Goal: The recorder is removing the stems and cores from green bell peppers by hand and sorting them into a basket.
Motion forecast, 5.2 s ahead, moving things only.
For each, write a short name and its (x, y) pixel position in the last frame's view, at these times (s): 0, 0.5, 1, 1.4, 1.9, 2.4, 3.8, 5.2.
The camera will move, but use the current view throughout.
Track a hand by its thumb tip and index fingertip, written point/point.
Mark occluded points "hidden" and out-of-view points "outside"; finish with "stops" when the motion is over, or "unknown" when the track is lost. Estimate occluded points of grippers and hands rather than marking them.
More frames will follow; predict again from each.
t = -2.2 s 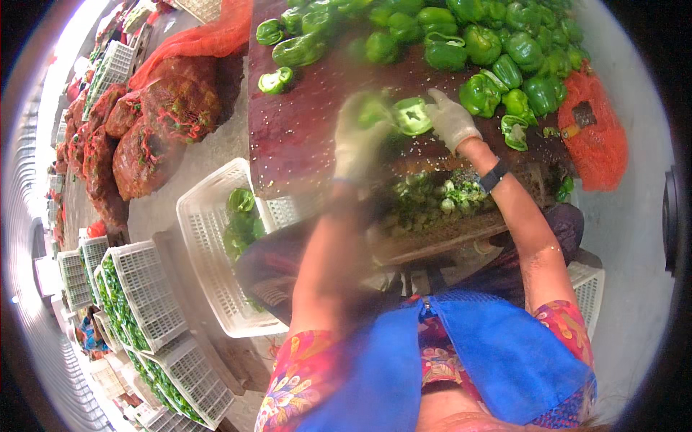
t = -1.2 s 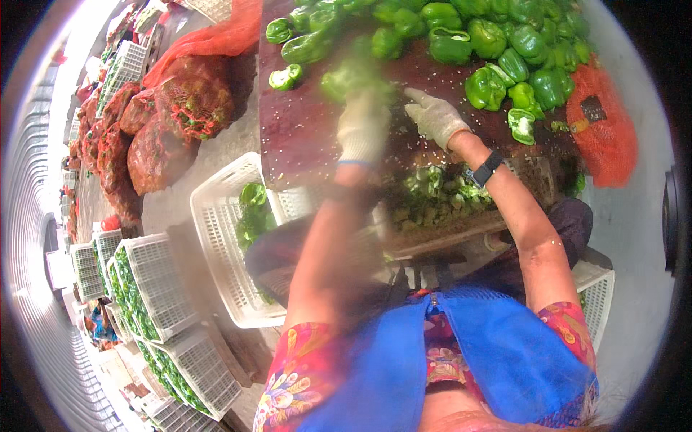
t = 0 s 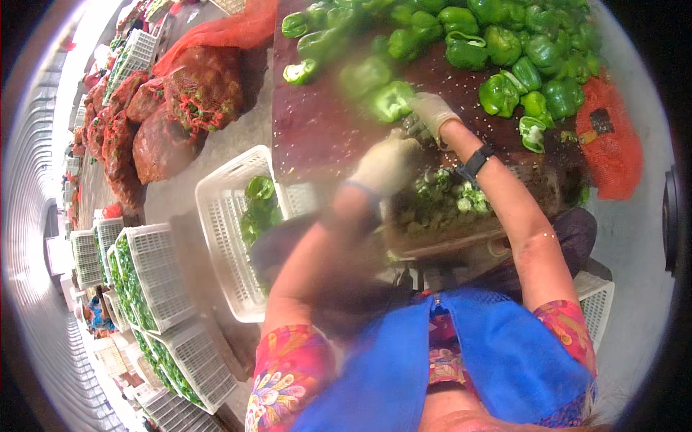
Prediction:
green bell pepper half: (365, 76) (365, 76) (365, 76) (365, 76) (365, 76) (365, 78) (375, 99) (188, 247)
green bell pepper half: (394, 102) (392, 96) (396, 111) (398, 106) (397, 108) (448, 86) (448, 86) (197, 223)
left hand: (408, 156)/(409, 144) (395, 114)/(396, 106) (413, 145)/(407, 139) (394, 112)/(379, 114) (390, 145)/(396, 136) (365, 90)/(375, 66) (358, 120)/(356, 111) (190, 221)/(200, 208)
right hand: (401, 102)/(403, 103) (402, 103)/(406, 102) (401, 108)/(407, 106) (406, 106)/(413, 109) (416, 102)/(417, 103) (402, 81)/(410, 61) (393, 101)/(384, 88) (226, 206)/(217, 195)

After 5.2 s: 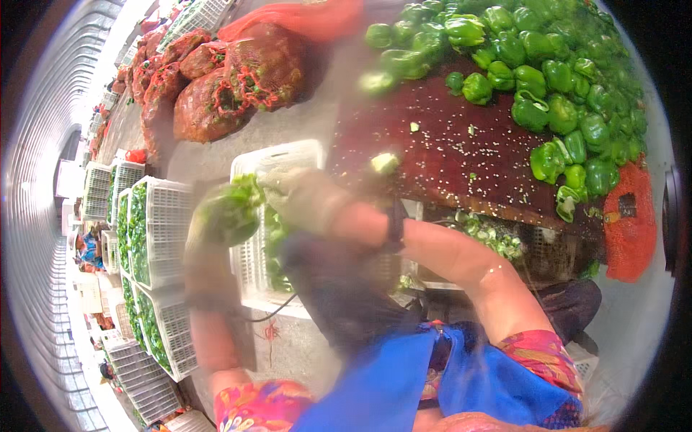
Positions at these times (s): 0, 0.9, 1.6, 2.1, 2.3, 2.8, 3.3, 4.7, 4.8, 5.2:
small cut green pepper: (377, 82) (422, 111) (475, 163) (468, 165) (454, 157) (523, 229) (536, 255) (585, 220) (588, 220) (585, 201)
left hand: (239, 188)/(252, 179) (425, 109)/(424, 102) (469, 159)/(469, 129) (461, 150)/(483, 124) (443, 137)/(467, 112) (471, 227)/(489, 212) (539, 271)/(550, 236) (557, 202)/(556, 194) (563, 209)/(563, 198) (574, 215)/(570, 199)
right hand: (283, 186)/(275, 171) (467, 138)/(460, 139) (475, 141)/(470, 136) (479, 139)/(465, 133) (466, 132)/(456, 122) (524, 221)/(521, 209) (546, 224)/(532, 220) (601, 214)/(594, 207) (600, 213)/(593, 203) (591, 198)/(575, 190)

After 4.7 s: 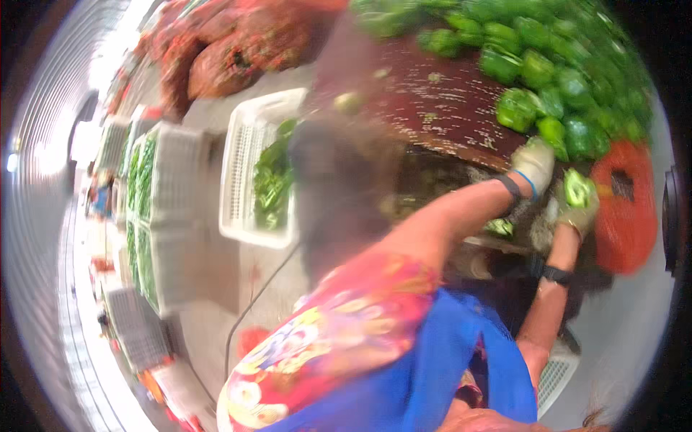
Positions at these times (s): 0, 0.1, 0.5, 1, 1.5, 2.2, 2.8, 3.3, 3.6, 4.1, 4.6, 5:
small cut green pepper: (576, 189) (580, 191) (566, 155) (252, 110) hidden hidden hidden hidden hidden hidden hidden hidden
cut green pepper piece: (549, 151) (549, 151) (528, 138) (246, 117) hidden hidden hidden hidden hidden hidden hidden hidden
split green bell pepper: (517, 110) (517, 110) (517, 110) (517, 110) (517, 110) (525, 116) (508, 121) (512, 130) (512, 123) (497, 109) (505, 99) (505, 99)
green bell pepper half: hidden hidden hidden hidden hidden hidden hidden hidden (496, 127) (478, 115) hidden hidden
left hand: (544, 165)/(544, 156) (549, 172)/(551, 160) (542, 152)/(543, 142) (232, 142)/(228, 124) (253, 186)/(250, 187) (473, 132)/(479, 99) (506, 127)/(505, 100) (511, 126)/(524, 103) (489, 128)/(503, 107) (463, 112)/(479, 97) (473, 137)/(480, 119) (462, 130)/(469, 120)
right hand: (594, 183)/(586, 175) (594, 184)/(586, 173) (572, 150)/(555, 141) (239, 91)/(230, 97) (222, 139)/(234, 131) (537, 110)/(539, 103) (507, 105)/(512, 103) (521, 111)/(521, 116) (520, 115)/(522, 124) (513, 105)/(516, 103) (482, 115)/(482, 115) (476, 101)/(477, 95)

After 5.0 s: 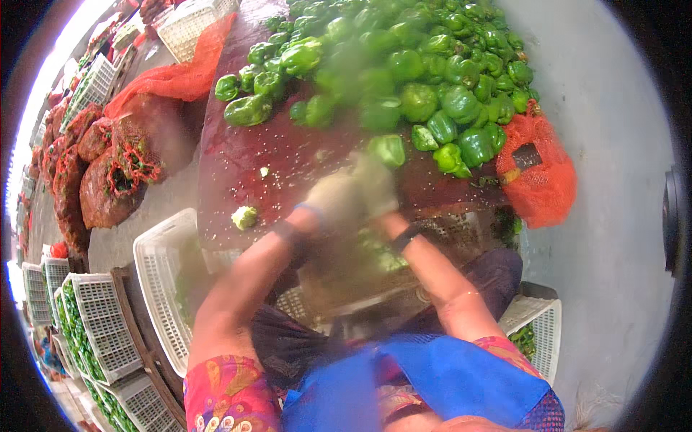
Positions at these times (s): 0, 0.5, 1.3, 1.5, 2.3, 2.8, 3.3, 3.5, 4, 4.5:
split green bell pepper: (387, 150) (387, 150) (387, 150) (387, 150) (387, 150) (387, 150) (387, 150) (387, 152) (389, 152) (147, 256)
green bell pepper half: hidden hidden (292, 184) (294, 183) (304, 197) (311, 208) (317, 147) (327, 142) (355, 135) (135, 283)
left hand: (354, 200)/(357, 185) (334, 189)/(331, 173) (293, 182)/(285, 188) (296, 188)/(292, 184) (293, 186)/(288, 175) (311, 210)/(312, 195) (311, 145)/(299, 141) (338, 130)/(322, 129) (349, 141)/(354, 138) (156, 267)/(147, 253)
right hand: (356, 163)/(355, 157) (317, 150)/(324, 161) (293, 168)/(295, 155) (298, 160)/(300, 150) (278, 178)/(286, 176) (294, 163)/(292, 157) (404, 137)/(417, 136) (398, 143)/(418, 150) (393, 146)/(396, 138) (182, 266)/(177, 260)

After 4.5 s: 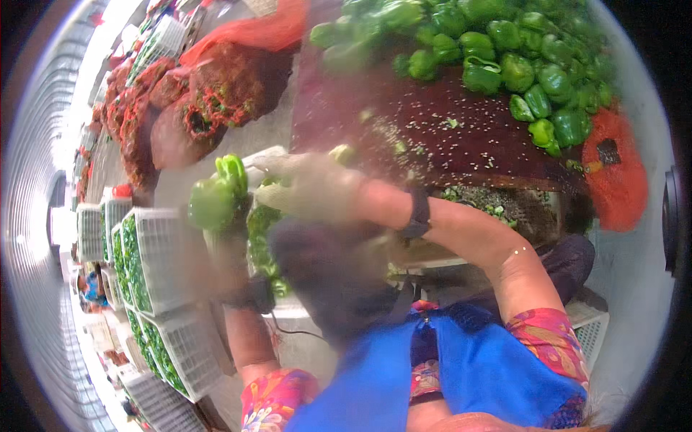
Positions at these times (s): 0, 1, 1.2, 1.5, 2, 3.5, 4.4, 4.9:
large green bell pepper: (481, 75) (481, 75) (481, 75) (481, 75) (481, 75) (430, 113) (461, 113) (476, 117)
small green bell pepper: (423, 64) (423, 64) (423, 64) (423, 67) (425, 73) (456, 83) stops
left hand: (240, 188)/(233, 174) (285, 156)/(286, 157) (348, 68)/(348, 68) (446, 68)/(440, 55) (426, 89)/(421, 65) (466, 126)/(459, 126) (470, 139)/(457, 139) (471, 153)/(468, 142)
right hand: (277, 186)/(271, 180) (498, 111)/(496, 103) (469, 99)/(464, 95) (499, 124)/(488, 121) (594, 171)/(584, 162) (489, 137)/(481, 132) (497, 141)/(478, 137) (488, 131)/(464, 136)

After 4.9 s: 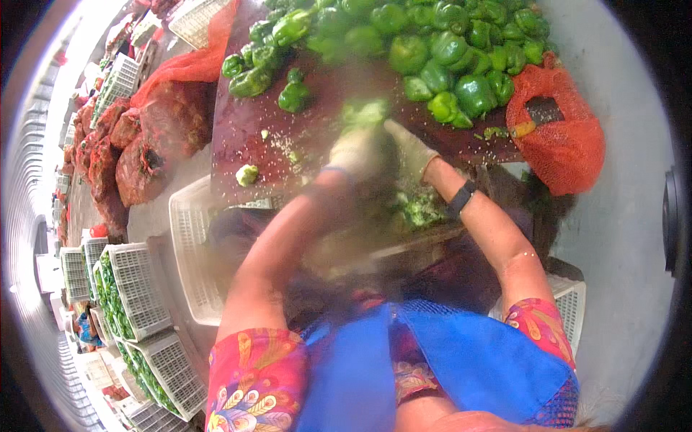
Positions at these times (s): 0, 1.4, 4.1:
large green bell pepper: (365, 114) (374, 123) (394, 127)
left hand: (365, 151)/(363, 141) (378, 137)/(384, 122) (348, 147)/(340, 142)
right hand: (378, 124)/(359, 136) (387, 122)/(386, 119) (411, 134)/(406, 116)

